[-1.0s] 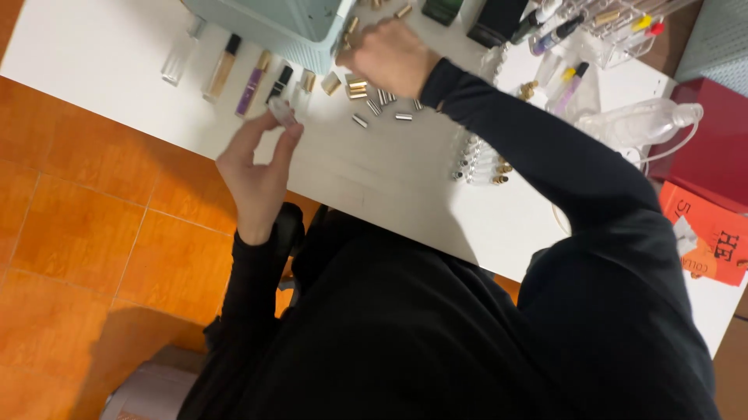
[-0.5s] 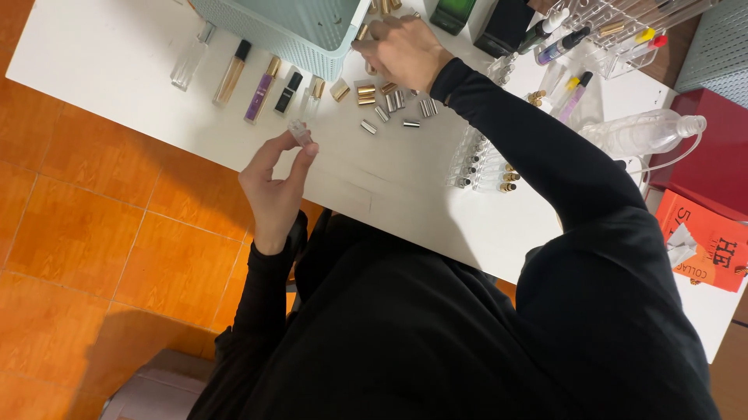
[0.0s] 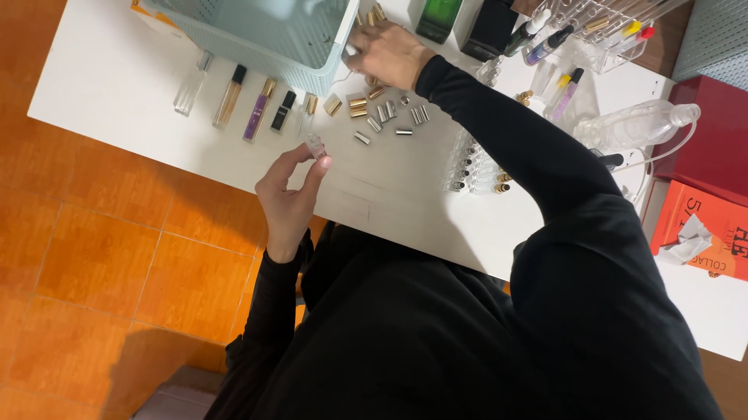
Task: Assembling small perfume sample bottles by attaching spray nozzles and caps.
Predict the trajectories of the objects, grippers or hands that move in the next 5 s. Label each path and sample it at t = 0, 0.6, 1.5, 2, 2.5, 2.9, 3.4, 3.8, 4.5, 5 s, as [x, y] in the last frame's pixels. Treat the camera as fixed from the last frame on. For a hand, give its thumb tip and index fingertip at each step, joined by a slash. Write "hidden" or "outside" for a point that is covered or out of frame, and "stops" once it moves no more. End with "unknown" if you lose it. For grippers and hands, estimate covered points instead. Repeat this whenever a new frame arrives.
small clear glass vial: [316, 146] [418, 131] [600, 207] [610, 230] [624, 227] [633, 201] [689, 122] [577, 114] [557, 109] [545, 105]
gold spray nozzle: hidden [581, 87] [738, 250] outside [745, 249] [745, 215] [713, 110] [587, 103] [565, 102] [553, 99]
left hand: [326, 160]/[314, 144] [407, 147]/[398, 128] [548, 194]/[552, 170] [565, 214]/[572, 190] [575, 211]/[579, 186] [586, 187]/[587, 165] [604, 115]/[615, 89] [557, 81]/[560, 66] [496, 74]/[505, 61] [478, 80]/[490, 64]
right hand: [371, 69]/[356, 62] [549, 89]/[544, 76] [622, 209]/[622, 186] [626, 235]/[663, 204] [629, 220]/[664, 194] [637, 179]/[670, 177] [641, 111]/[650, 96] [548, 108]/[550, 96] [531, 118]/[534, 98] [532, 120]/[534, 101]

